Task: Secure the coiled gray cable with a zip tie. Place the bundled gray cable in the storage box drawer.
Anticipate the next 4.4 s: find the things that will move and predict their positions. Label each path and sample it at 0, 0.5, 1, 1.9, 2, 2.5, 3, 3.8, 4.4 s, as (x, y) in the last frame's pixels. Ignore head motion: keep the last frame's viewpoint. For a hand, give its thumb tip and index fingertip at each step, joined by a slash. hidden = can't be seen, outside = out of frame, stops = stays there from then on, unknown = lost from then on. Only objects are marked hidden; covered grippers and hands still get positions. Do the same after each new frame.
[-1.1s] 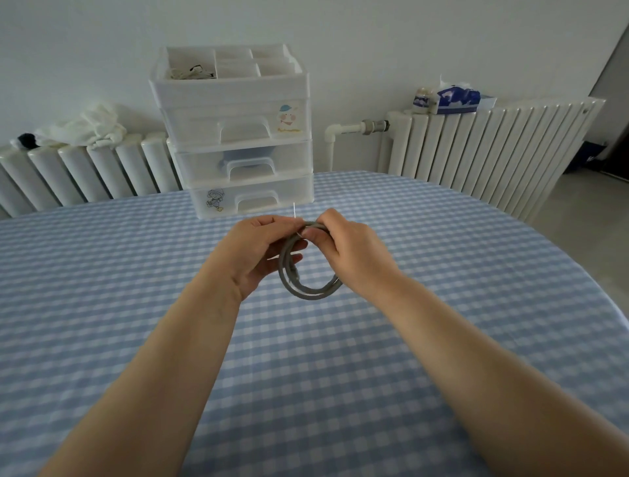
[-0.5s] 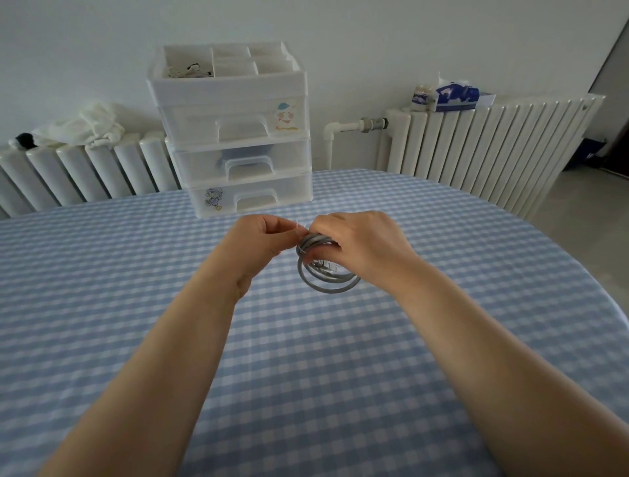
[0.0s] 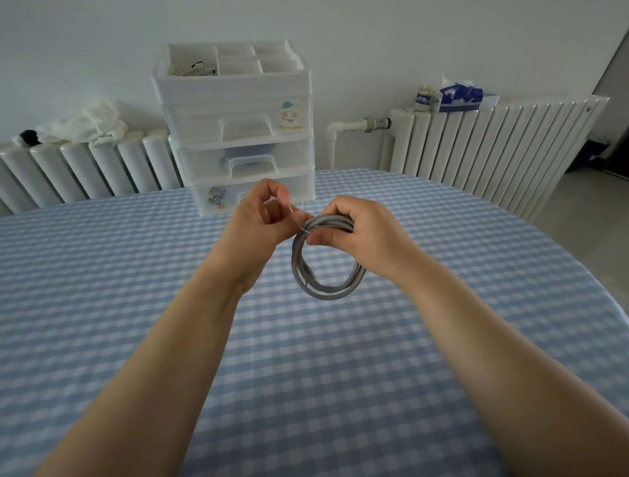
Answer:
coiled gray cable: (328, 257) (341, 219) (354, 194) (322, 253) (320, 246) (304, 249) (284, 246) (270, 163) (272, 175)
thin white zip tie: (300, 222) (293, 200) (310, 204) (338, 225) (333, 218) hidden hidden hidden hidden
white plastic drawer with purple cartoon sticker: (255, 196) (255, 196) (255, 196) (255, 196) (255, 196) (255, 196) (255, 196) (255, 196) (256, 217)
left hand: (300, 216)/(291, 206) (294, 196)/(271, 201) (310, 198)/(293, 212) (333, 217)/(335, 189) (326, 212)/(327, 186) (308, 231)/(293, 213) (273, 220)/(271, 234) (234, 189)/(245, 199) (245, 213)/(255, 223)
right hand: (302, 237)/(319, 232) (310, 198)/(307, 242) (337, 202)/(356, 206) (333, 196)/(314, 221) (345, 170)/(312, 220) (311, 218)/(300, 230) (297, 237)/(289, 237) (280, 147)/(276, 155) (277, 166)/(279, 161)

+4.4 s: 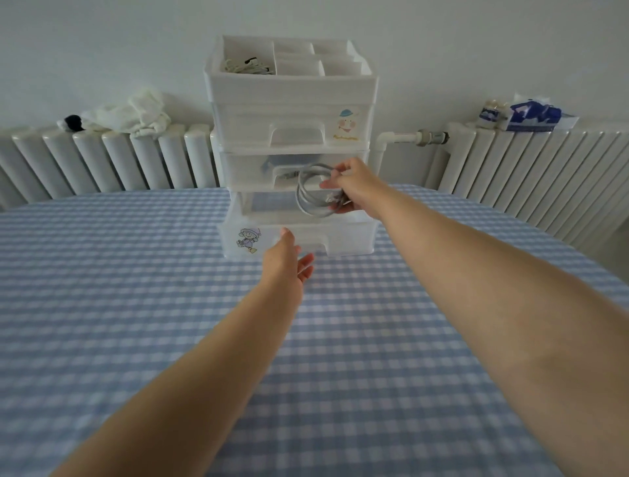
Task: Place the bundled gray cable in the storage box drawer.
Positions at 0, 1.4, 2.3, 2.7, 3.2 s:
white plastic drawer with purple cartoon sticker: (299, 236) (300, 221) (297, 206) stops
left hand: (287, 230)/(298, 243) (289, 192)/(303, 218) (295, 198)/(300, 210) (293, 198)/(303, 209) (287, 186)/(288, 205)
right hand: (328, 181)/(330, 175) (288, 209)/(296, 202) (318, 224)/(302, 187) (298, 209)/(295, 180) (334, 228)/(319, 205)

